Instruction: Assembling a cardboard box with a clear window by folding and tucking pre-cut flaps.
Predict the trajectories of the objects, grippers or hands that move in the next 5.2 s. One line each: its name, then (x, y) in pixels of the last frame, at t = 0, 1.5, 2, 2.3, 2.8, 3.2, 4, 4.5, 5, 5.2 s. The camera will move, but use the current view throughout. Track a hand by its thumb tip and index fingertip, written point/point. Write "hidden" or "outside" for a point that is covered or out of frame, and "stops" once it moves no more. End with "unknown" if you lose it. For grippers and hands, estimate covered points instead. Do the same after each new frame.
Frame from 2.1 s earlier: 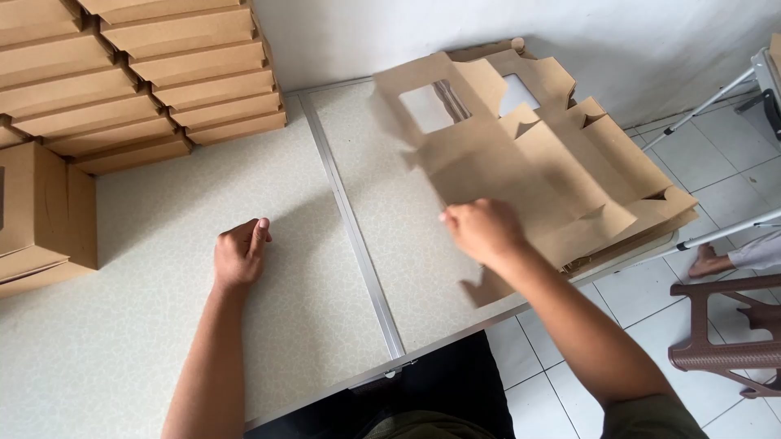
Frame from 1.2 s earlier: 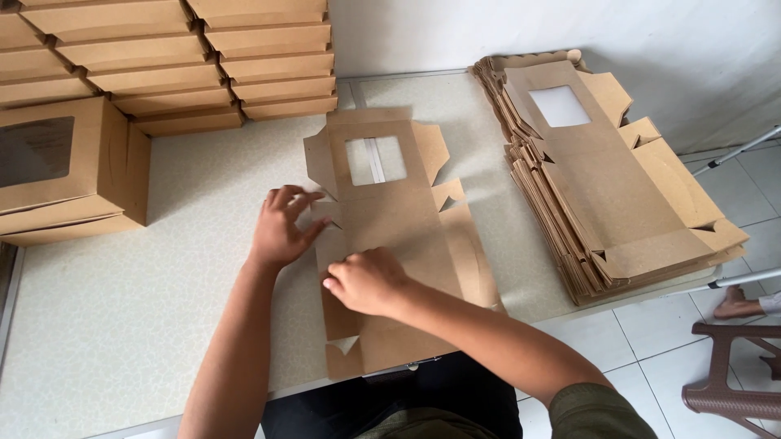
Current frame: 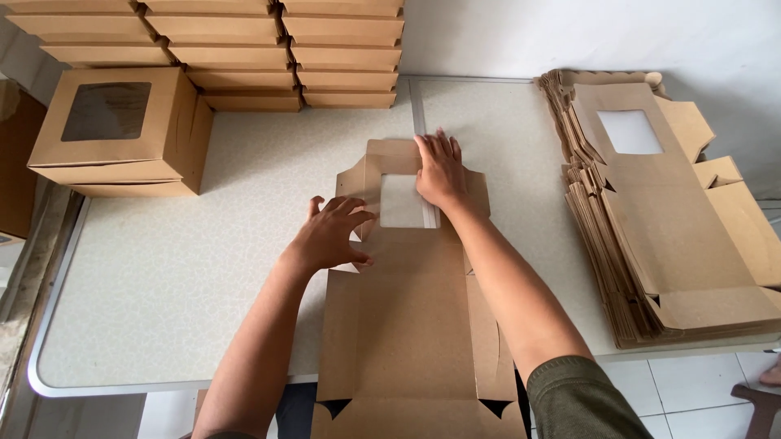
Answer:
brown cardboard box blank with clear window: (409, 280) (411, 284) (411, 284) (411, 279) (409, 279) (407, 279) (405, 277) (404, 272) (401, 260) (402, 256)
left hand: (370, 264)/(374, 220) (400, 182)/(374, 161) (398, 180)/(369, 162) (393, 178)/(365, 162) (388, 179)/(360, 149) (408, 181)/(390, 153) (436, 205)/(408, 163) (433, 196)/(405, 157) (429, 181)/(402, 147) (426, 179)/(401, 146)
right hand: (425, 171)/(417, 138) (433, 160)/(427, 166) (456, 167)/(450, 170) (452, 182)/(454, 162) (459, 204)/(467, 167) (433, 222)/(435, 193) (440, 184)/(475, 158) (438, 146)/(472, 132) (435, 145)/(461, 128) (435, 158)/(453, 135)

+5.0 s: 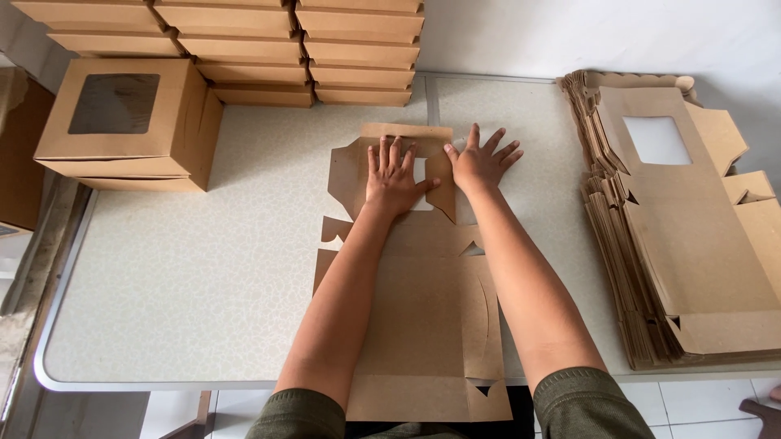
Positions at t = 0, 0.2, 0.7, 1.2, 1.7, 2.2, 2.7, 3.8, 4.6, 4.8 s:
brown cardboard box blank with clear window: (409, 262) (410, 258) (412, 250) (408, 241) (388, 241) (398, 242) (401, 237) (398, 233) (393, 224) (393, 224)
left hand: (441, 183)/(414, 146) (438, 181)/(413, 145) (437, 174)/(412, 142) (434, 166)/(411, 140) (438, 170)/(406, 141) (437, 209)/(416, 168) (437, 207)/(415, 165) (426, 196)/(410, 170) (429, 202)/(417, 165) (427, 226)/(413, 183)
right hand: (448, 144)/(477, 128) (448, 158)/(468, 135) (445, 185)/(446, 164) (458, 216)/(473, 181) (441, 228)/(441, 215) (442, 224)/(440, 201) (446, 208)/(463, 180) (460, 246)/(456, 244) (432, 256)/(438, 238) (433, 256)/(439, 237)

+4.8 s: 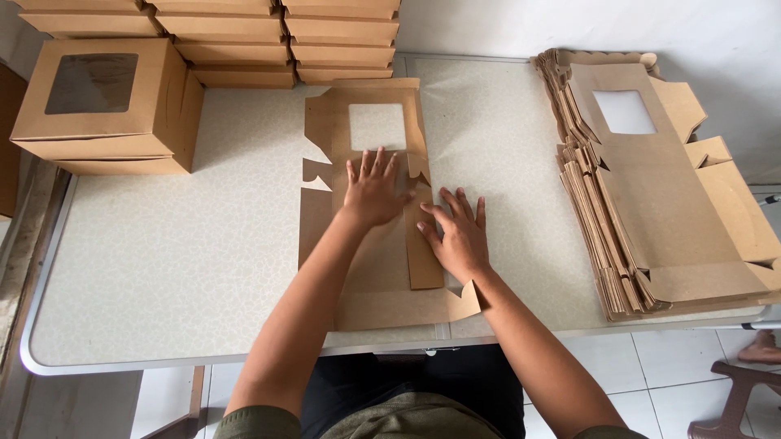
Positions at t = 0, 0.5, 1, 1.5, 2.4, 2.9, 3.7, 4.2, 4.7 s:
brown cardboard box blank with clear window: (378, 198) (376, 199) (377, 200) (377, 198) (372, 198) (371, 198) (369, 198) (392, 206) (400, 214)
left hand: (412, 198)/(396, 158) (417, 203)/(404, 168) (417, 200)/(403, 168) (417, 200)/(403, 168) (415, 202)/(401, 171) (425, 305)/(416, 204) (428, 304)/(416, 202) (450, 318)/(442, 216) (464, 315)/(444, 216)
right hand: (418, 225)/(423, 208) (420, 224)/(424, 196) (440, 252)/(436, 225) (454, 294)/(437, 270) (433, 301)/(441, 279) (435, 295)/(444, 275) (437, 289)/(462, 253) (447, 167)/(453, 148) (427, 157)/(424, 147)

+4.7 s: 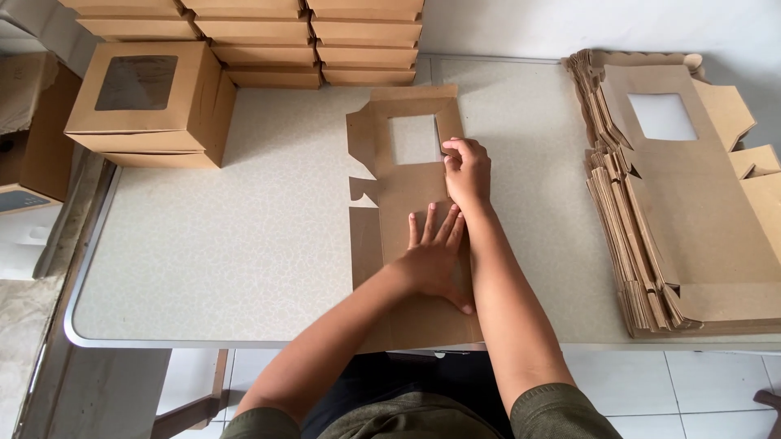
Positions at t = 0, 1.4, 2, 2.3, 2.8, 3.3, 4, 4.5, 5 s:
left hand: (475, 318)/(461, 218) (385, 168)/(387, 138) (387, 138)/(376, 107) (383, 157)/(380, 125) (388, 192)/(385, 159) (347, 197)/(365, 172) (382, 201)/(370, 155) (388, 179)/(365, 129) (345, 191)/(354, 168)
right hand: (448, 158)/(445, 147) (401, 162)/(400, 145) (404, 157)/(403, 144) (405, 157)/(402, 144) (401, 158)/(400, 146) (404, 160)/(403, 144) (399, 182)/(396, 161) (400, 176)/(399, 154) (401, 175)/(399, 152)

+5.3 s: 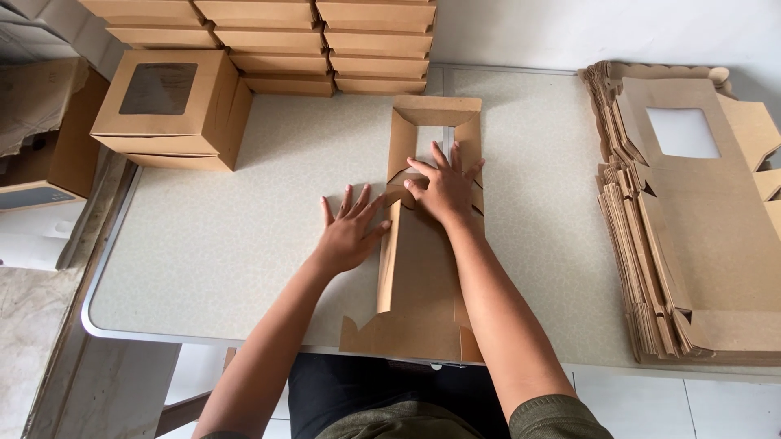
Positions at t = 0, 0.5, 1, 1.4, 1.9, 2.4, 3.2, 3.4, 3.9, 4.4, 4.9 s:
brown cardboard box blank with clear window: (430, 222) (435, 220) (435, 215) (438, 214) (438, 213) (439, 212) (440, 212) (438, 211) (442, 214) (444, 208) (446, 205)
left hand: (389, 226)/(385, 196) (402, 229)/(392, 193) (396, 264)/(391, 193) (396, 265)/(392, 196) (391, 315)/(391, 211) (394, 271)/(391, 175) (379, 263)/(383, 180) (359, 323)/(372, 225) (400, 336)/(392, 234) (399, 338)/(395, 233) (394, 327)/(395, 233)
right hand: (409, 184)/(407, 163) (397, 196)/(410, 165) (398, 203)/(413, 168) (394, 235)/(409, 177) (396, 231)/(410, 177) (395, 236)/(409, 180) (395, 233)/(409, 179) (395, 232)/(408, 177) (396, 256)/(406, 213) (402, 325)/(408, 228) (402, 327)/(407, 230)

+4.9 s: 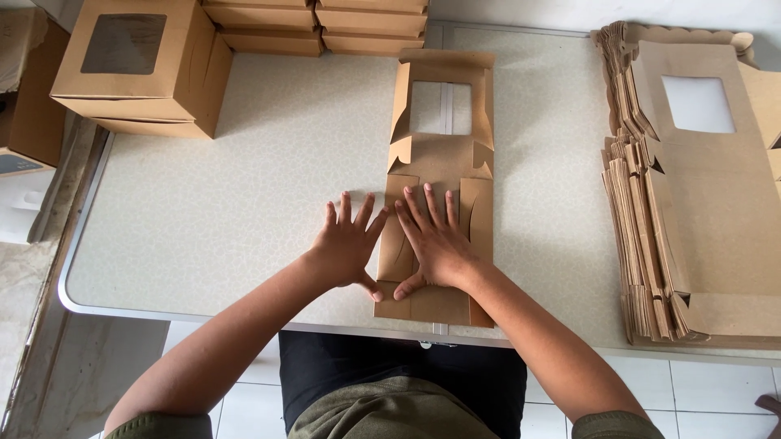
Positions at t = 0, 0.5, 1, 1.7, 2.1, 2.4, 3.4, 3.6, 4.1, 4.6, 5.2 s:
brown cardboard box blank with clear window: (439, 180) (441, 183) (425, 202) (425, 195) (420, 195) (420, 191) (421, 191) (424, 187) (424, 187) (418, 183) (417, 179)
left hand: (383, 306)/(385, 208) (384, 265)/(382, 204) (398, 149)/(399, 141) (416, 151)/(403, 119) (384, 130)/(382, 104) (388, 125)/(388, 113) (465, 245)/(441, 248) (466, 234)/(459, 240) (478, 242)/(467, 252) (475, 245)/(455, 254) (467, 239)/(459, 255)
right hand: (391, 307)/(398, 205) (405, 219)/(409, 186) (455, 171)/(457, 159) (437, 96)/(450, 68) (472, 130)/(482, 110) (471, 169)/(473, 148) (471, 341)/(484, 304) (480, 317)/(489, 301) (488, 288)/(488, 283) (475, 274)/(475, 257) (488, 257)/(475, 241)

